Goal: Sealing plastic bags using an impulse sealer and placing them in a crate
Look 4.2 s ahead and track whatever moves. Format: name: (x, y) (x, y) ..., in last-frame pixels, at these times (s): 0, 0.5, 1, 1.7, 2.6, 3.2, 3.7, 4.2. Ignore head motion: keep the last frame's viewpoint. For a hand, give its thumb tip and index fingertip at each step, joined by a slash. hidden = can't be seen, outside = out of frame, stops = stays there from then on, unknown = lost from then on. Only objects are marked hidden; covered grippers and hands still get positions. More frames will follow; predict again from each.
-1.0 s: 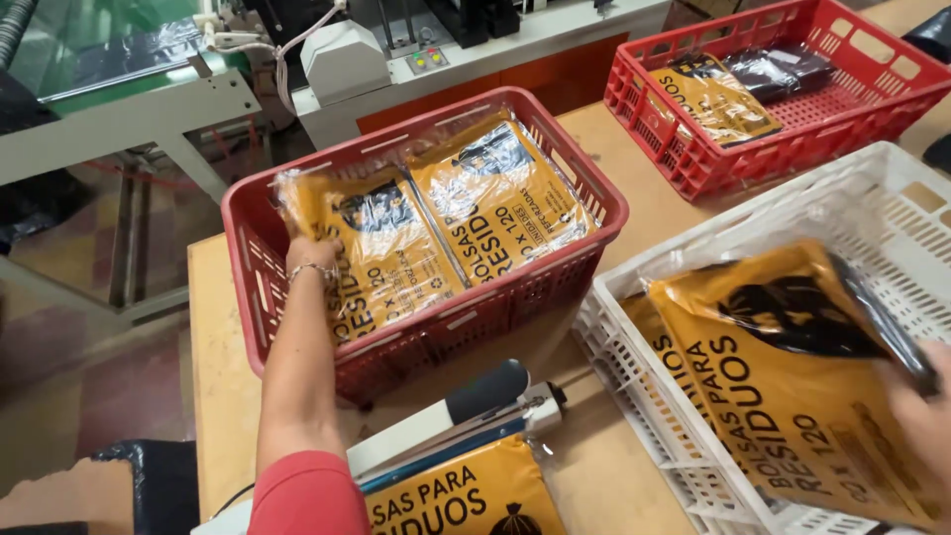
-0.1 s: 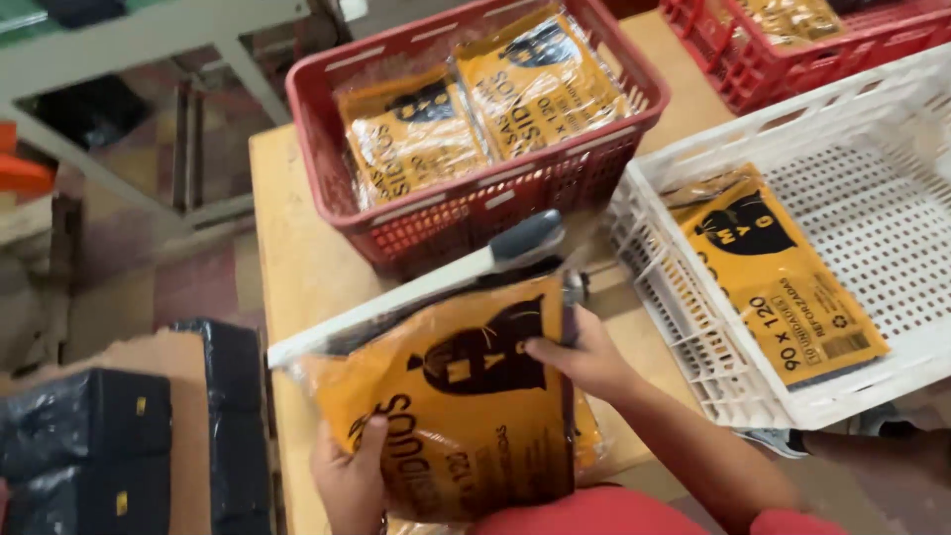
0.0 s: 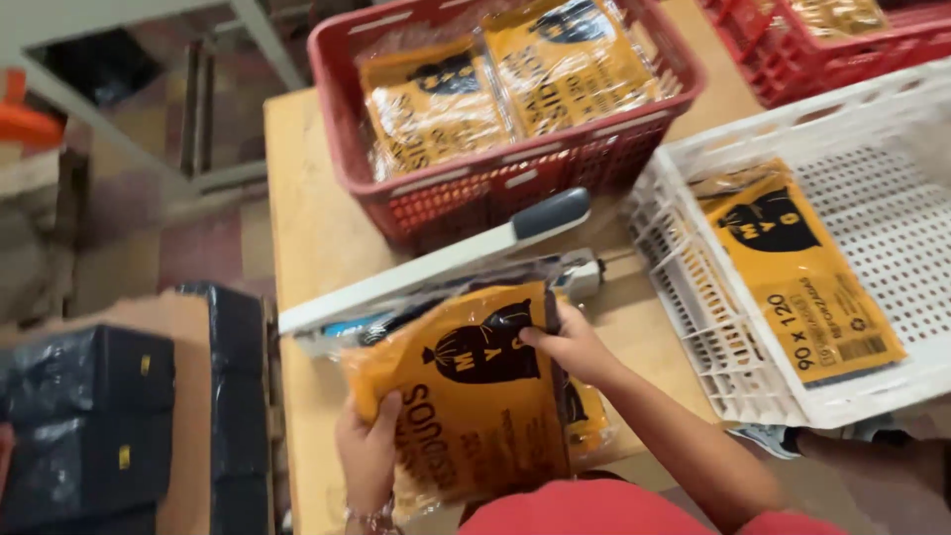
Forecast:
white impulse sealer with dark handle: (438, 267) (438, 267) (438, 267) (438, 267) (440, 271) (443, 293) stops
left hand: (395, 390)/(389, 385) (384, 323)/(384, 323) (376, 329)/(373, 322) (374, 339)/(366, 336) (373, 326)/(361, 323) (384, 340)/(372, 345) (406, 360)/(401, 372) (404, 365)/(396, 368)
right hand: (523, 334)/(521, 321) (497, 286)/(496, 286) (502, 286)/(497, 282) (519, 280)/(520, 274) (429, 252)/(449, 244) (448, 268)/(467, 263) stops

